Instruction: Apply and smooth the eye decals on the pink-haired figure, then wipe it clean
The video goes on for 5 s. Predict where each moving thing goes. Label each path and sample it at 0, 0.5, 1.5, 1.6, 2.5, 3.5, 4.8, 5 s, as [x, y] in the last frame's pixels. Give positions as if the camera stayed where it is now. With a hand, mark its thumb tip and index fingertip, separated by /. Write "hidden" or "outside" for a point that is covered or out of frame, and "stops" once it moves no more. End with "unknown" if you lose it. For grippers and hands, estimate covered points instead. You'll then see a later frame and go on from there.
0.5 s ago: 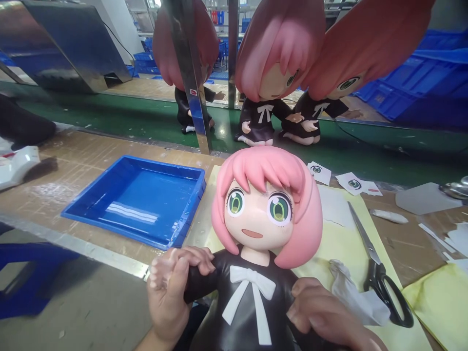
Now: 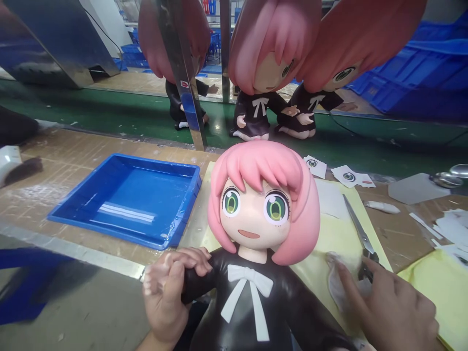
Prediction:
white wiping cloth: [342, 288] [324, 280] [267, 258] [287, 279] [272, 229] [369, 266] [363, 251] [340, 271]
left hand: [183, 256]/[196, 270] [183, 257]/[197, 271] [184, 258]/[199, 273] [184, 258]/[198, 273] [187, 258]/[199, 271] [189, 253]/[200, 270] [190, 233]/[199, 257] [193, 238]/[202, 262]

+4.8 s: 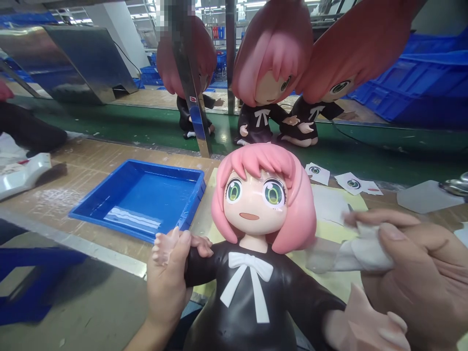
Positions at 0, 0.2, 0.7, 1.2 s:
white wiping cloth: [358, 252] [333, 269] [284, 200] [294, 199]
right hand: [363, 223]/[383, 260] [326, 227]/[335, 237] [274, 219]/[278, 203] [295, 212]/[286, 198]

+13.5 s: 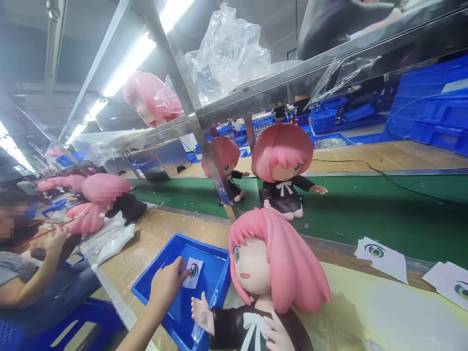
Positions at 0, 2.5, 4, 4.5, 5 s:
green eye decal: hidden [425, 308] [180, 270] [172, 269] [172, 269]
left hand: [188, 269]/[184, 269] [213, 264]/[224, 252] [175, 270]/[172, 266] unknown

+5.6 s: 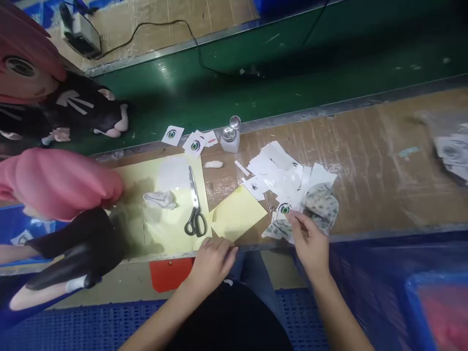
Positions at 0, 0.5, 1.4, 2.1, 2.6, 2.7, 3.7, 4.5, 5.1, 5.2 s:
green eye decal sheet: hidden hidden hidden [285, 181] [289, 178] [290, 178] [284, 170] [287, 176] [279, 185] [271, 191]
left hand: [232, 247]/[231, 254] [242, 271]/[244, 274] [272, 275]/[270, 280] [274, 190]/[274, 184] [277, 188]/[272, 181] [276, 188]/[272, 182] [282, 183]/[268, 180] [283, 179]/[281, 183] [274, 194]/[270, 193] [272, 193]/[271, 194]
right hand: [291, 217]/[289, 214] [285, 183]/[284, 179] [296, 195]/[297, 195] [287, 182]/[285, 179] [298, 178]/[295, 173] [300, 177]/[298, 172] [300, 173]/[298, 170] [295, 177]/[291, 172] [299, 180]/[294, 176] [276, 194]/[270, 191]

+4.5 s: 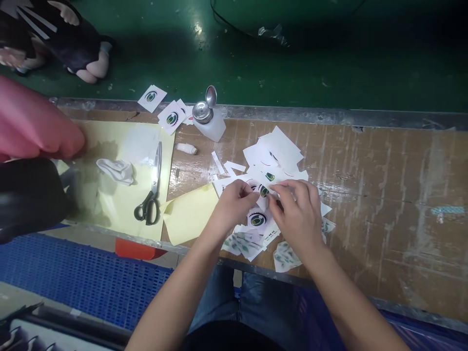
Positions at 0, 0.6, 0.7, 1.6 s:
green eye decal sheet: [264, 192] [251, 199] [239, 204] [248, 198]
left hand: [257, 194]/[251, 198] [245, 206]/[242, 203] [244, 205]/[244, 205] [238, 201]/[241, 201]
right hand: [273, 196]/[271, 187] [273, 203]/[269, 196] [235, 213]/[228, 205] [135, 219]/[149, 212]

